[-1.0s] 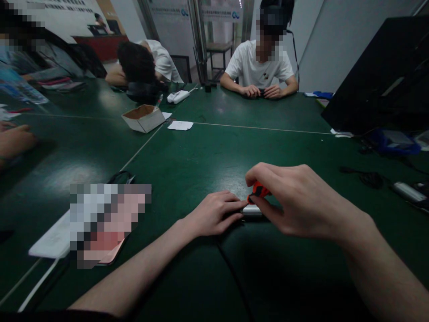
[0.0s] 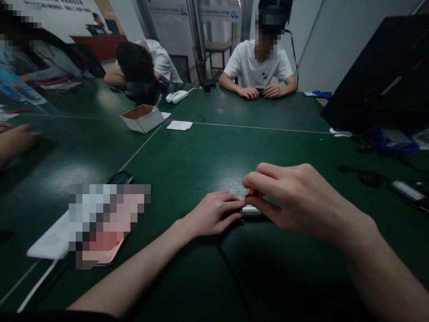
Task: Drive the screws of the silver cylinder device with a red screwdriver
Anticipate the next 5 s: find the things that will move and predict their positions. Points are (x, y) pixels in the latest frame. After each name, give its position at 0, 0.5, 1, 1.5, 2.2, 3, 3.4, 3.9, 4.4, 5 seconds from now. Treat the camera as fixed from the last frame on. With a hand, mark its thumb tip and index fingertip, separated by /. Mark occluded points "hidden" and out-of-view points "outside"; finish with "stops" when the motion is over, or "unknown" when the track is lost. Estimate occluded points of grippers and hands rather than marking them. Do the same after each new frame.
right hand: (253, 197)/(250, 192) (257, 204)/(248, 194) (246, 204)/(253, 199) (246, 203)/(246, 195) (244, 202)/(252, 195) (246, 203)/(253, 194) (252, 201)/(249, 194) (253, 204)/(250, 198) (256, 210)/(247, 205) (257, 204)/(250, 199)

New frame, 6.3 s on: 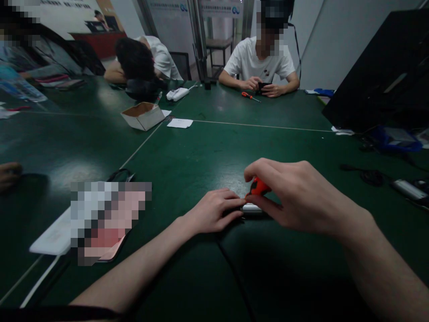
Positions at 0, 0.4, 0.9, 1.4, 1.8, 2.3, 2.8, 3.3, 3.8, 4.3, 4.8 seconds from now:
red and black screwdriver: (257, 187) (256, 190) (255, 191) (255, 190) (255, 191) (254, 190) (252, 194) (255, 196) (256, 195) (256, 192) (259, 192)
right hand: (252, 197)/(250, 187) (254, 199)/(251, 190) (248, 200)/(250, 189) (247, 196)/(252, 189) (252, 202)/(244, 189) (247, 195)/(253, 190) (253, 200)/(248, 194) (247, 196)/(257, 198) (243, 206)/(255, 195) (256, 197)/(250, 192) (246, 195)/(257, 193)

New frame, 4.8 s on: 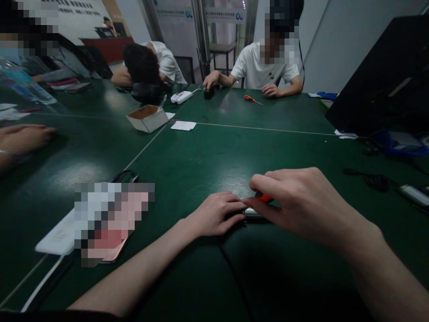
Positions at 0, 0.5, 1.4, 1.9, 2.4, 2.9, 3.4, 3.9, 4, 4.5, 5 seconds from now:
right hand: (249, 199)/(260, 198) (249, 204)/(254, 194) (253, 197)/(262, 198) (248, 206)/(266, 202) (258, 204)/(254, 199) (256, 196)/(256, 193) (251, 197)/(258, 193) (260, 199)/(253, 188) (255, 199)/(253, 189) (259, 204)/(247, 194) (250, 201)/(248, 196)

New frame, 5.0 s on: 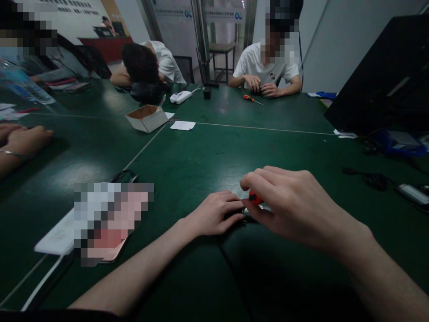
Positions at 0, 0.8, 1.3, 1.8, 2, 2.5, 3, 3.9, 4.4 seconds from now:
red and black screwdriver: (255, 197) (257, 196) (257, 194) (258, 193) (258, 193) (256, 194) (258, 189) (265, 188) (260, 191)
right hand: (249, 200)/(247, 196) (258, 201)/(249, 194) (249, 198)/(256, 197) (247, 202)/(255, 193) (250, 199)/(255, 194) (259, 203)/(246, 187) (256, 197)/(250, 186) (251, 191)/(259, 185) (243, 202)/(252, 187)

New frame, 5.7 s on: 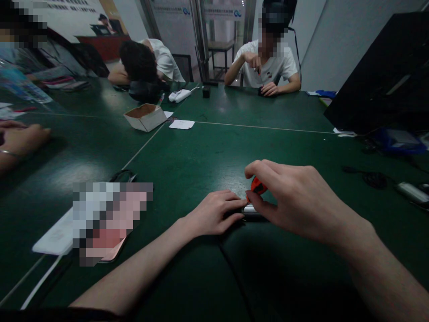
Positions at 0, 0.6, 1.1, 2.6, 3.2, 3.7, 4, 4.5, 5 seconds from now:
red and black screwdriver: (257, 187) (255, 194) (256, 191) (257, 178) (252, 167) (252, 163) stops
right hand: (253, 193)/(248, 182) (256, 201)/(241, 186) (253, 199)/(242, 184) (240, 187)/(251, 176) (247, 169)/(247, 152) (248, 161)/(251, 140) (247, 164)/(249, 144) (247, 159)/(250, 143) (251, 156)/(252, 140)

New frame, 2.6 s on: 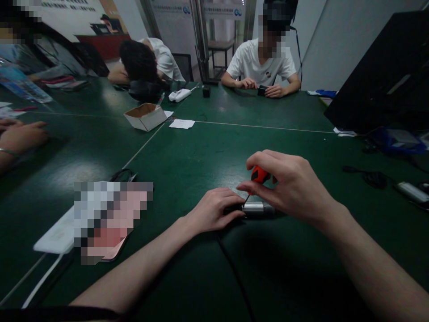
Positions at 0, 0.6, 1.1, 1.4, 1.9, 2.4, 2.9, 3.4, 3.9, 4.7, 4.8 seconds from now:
red and black screwdriver: (257, 177) (252, 166) (252, 162) (253, 164) (254, 163) (254, 162) (254, 161) (251, 161) (258, 163) (256, 163) (252, 161)
left hand: (244, 214)/(246, 207) (244, 210)/(246, 203) (245, 221)/(246, 204) stops
right hand: (240, 186)/(251, 175) (247, 168)/(247, 151) (248, 161)/(251, 139) (247, 163)/(249, 143) (247, 159)/(250, 142) (251, 156)/(253, 139) (253, 155)/(250, 138) (251, 156)/(253, 139) (250, 155)/(263, 141) (250, 156)/(257, 142) (251, 155)/(250, 139)

